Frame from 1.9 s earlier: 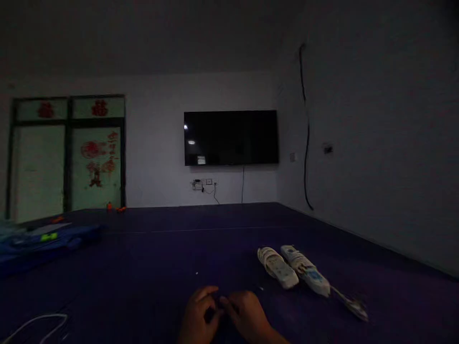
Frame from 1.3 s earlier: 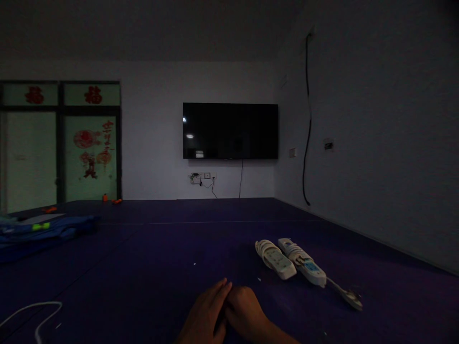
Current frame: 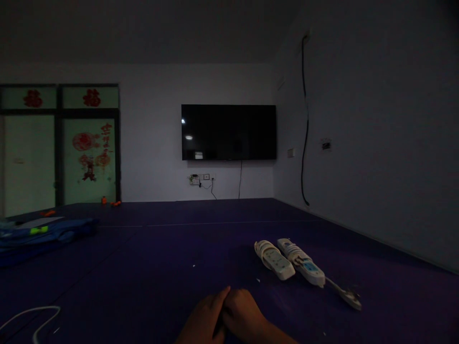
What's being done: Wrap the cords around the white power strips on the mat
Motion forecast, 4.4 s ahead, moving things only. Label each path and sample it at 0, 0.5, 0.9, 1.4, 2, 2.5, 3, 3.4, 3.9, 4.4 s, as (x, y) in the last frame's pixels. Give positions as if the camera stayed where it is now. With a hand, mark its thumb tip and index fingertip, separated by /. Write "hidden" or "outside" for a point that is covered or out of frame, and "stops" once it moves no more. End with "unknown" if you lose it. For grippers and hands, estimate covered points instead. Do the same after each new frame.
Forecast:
white power strip with cord: (275, 260) (275, 260) (275, 260) (269, 256) (268, 250) (245, 228) (222, 268) (218, 280) (215, 284) (216, 284)
left hand: (215, 332)/(230, 289) (217, 330)/(230, 288) (210, 303)/(212, 274) (211, 306)/(214, 275) (212, 307)/(214, 277) (214, 296)/(204, 269) (189, 274)/(187, 262) (187, 272)/(184, 264) (176, 265)/(177, 265) (173, 264)/(174, 267)
right hand: (227, 313)/(221, 315) (227, 309)/(222, 312) (257, 261)/(256, 251) (272, 269)/(269, 249) (275, 262)/(268, 246) (249, 244)/(253, 228) (224, 287)/(227, 270) (225, 306)/(222, 281) (229, 313)/(218, 286) (231, 309)/(221, 285)

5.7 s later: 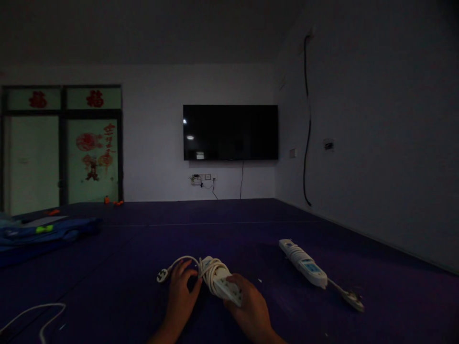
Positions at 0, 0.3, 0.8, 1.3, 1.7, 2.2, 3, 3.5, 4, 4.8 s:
white power strip with cord: (221, 282) (220, 282) (214, 288) (208, 295) (211, 284) (227, 273) (216, 285) (219, 277) (221, 278) (214, 280)
left hand: (200, 278)/(199, 278) (199, 278)/(198, 282) (189, 270)/(187, 268) (185, 268)/(183, 268) (180, 268)/(180, 263) (209, 292)/(207, 288) (190, 270)/(191, 266) (174, 271)/(178, 266) (200, 280)/(198, 277) (181, 269)/(183, 260)
right hand: (233, 303)/(227, 282) (232, 303)/(227, 283) (230, 315)/(220, 288) (224, 323)/(214, 299) (223, 309)/(219, 287) (234, 293)/(232, 276) (230, 310)/(221, 285) (230, 302)/(225, 280) (232, 300)/(227, 279) (224, 303)/(223, 281)

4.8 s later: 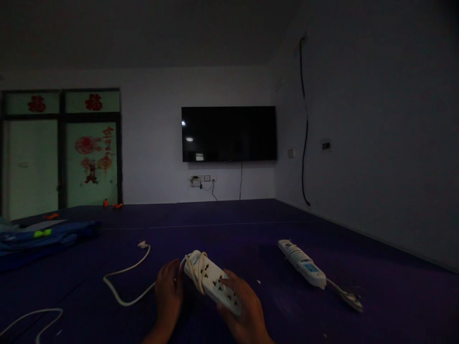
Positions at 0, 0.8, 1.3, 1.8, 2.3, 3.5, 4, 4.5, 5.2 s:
white power strip with cord: (213, 282) (226, 271) (218, 277) (213, 279) (219, 274) (219, 277) (216, 283) (206, 302) (205, 310)
left hand: (180, 272)/(182, 262) (176, 272)/(173, 257) (191, 278)/(196, 259) (187, 277)/(188, 259) (210, 300)/(215, 284) (182, 268)/(175, 262) (176, 265)/(165, 258) unknown
right hand: (223, 305)/(221, 282) (232, 291)/(233, 272) (229, 299)/(225, 278) (224, 302)/(221, 281) (228, 296)/(226, 275) (227, 298)/(225, 277) (227, 306)/(222, 281) (222, 333)/(210, 298) (219, 340)/(207, 305)

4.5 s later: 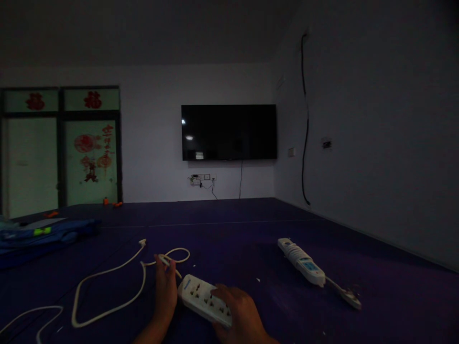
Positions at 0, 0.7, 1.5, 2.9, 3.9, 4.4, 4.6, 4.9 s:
white power strip with cord: (206, 300) (205, 308) (208, 293) (210, 297) (226, 323) (235, 337) (216, 322) (206, 306)
right hand: (221, 330)/(209, 296) (218, 337)/(207, 303) (222, 319)/(214, 295) (218, 313)/(214, 294) (218, 310)/(210, 280) (230, 283)/(222, 285) (235, 279)/(225, 278) (239, 277)/(231, 281)

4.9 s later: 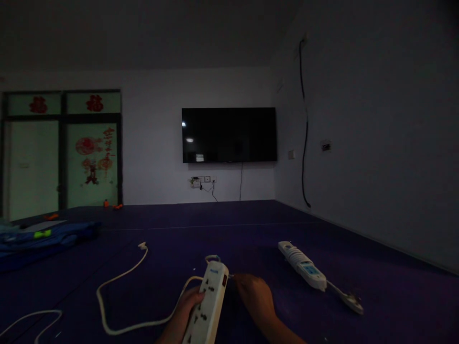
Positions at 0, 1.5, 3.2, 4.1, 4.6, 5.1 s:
white power strip with cord: (206, 311) (205, 309) hidden outside outside outside
right hand: (239, 281)/(232, 284) (234, 284)/(228, 287) (251, 259)/(243, 262) (258, 200)/(256, 200) (186, 249)/(186, 227) (212, 213)/(211, 224)

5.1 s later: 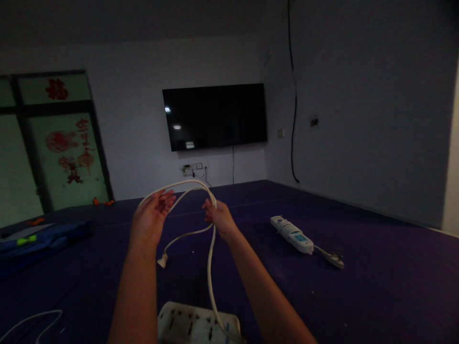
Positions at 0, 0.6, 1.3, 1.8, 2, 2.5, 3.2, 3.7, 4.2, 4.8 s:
white power strip with cord: (197, 326) (201, 309) (198, 303) (141, 311) (132, 314) (129, 311) (133, 306) (132, 308) (140, 300) (139, 299)
left hand: (160, 190)/(165, 191) (236, 242)/(233, 222) (231, 216)/(223, 217) (204, 217)/(207, 212) (200, 216)/(206, 213) (177, 208)/(182, 204) (180, 202)/(183, 196) (183, 199)/(183, 194) (165, 190)/(165, 184) (156, 190)/(154, 184)
right hand: (203, 198)/(204, 209) (243, 178)/(236, 185) (242, 177)/(237, 185) (258, 184)/(250, 186) (245, 192)/(245, 193) (252, 183)/(248, 182) (195, 229)/(192, 237) (304, 194)/(297, 197) (252, 211)/(255, 221) (213, 218)/(208, 216)

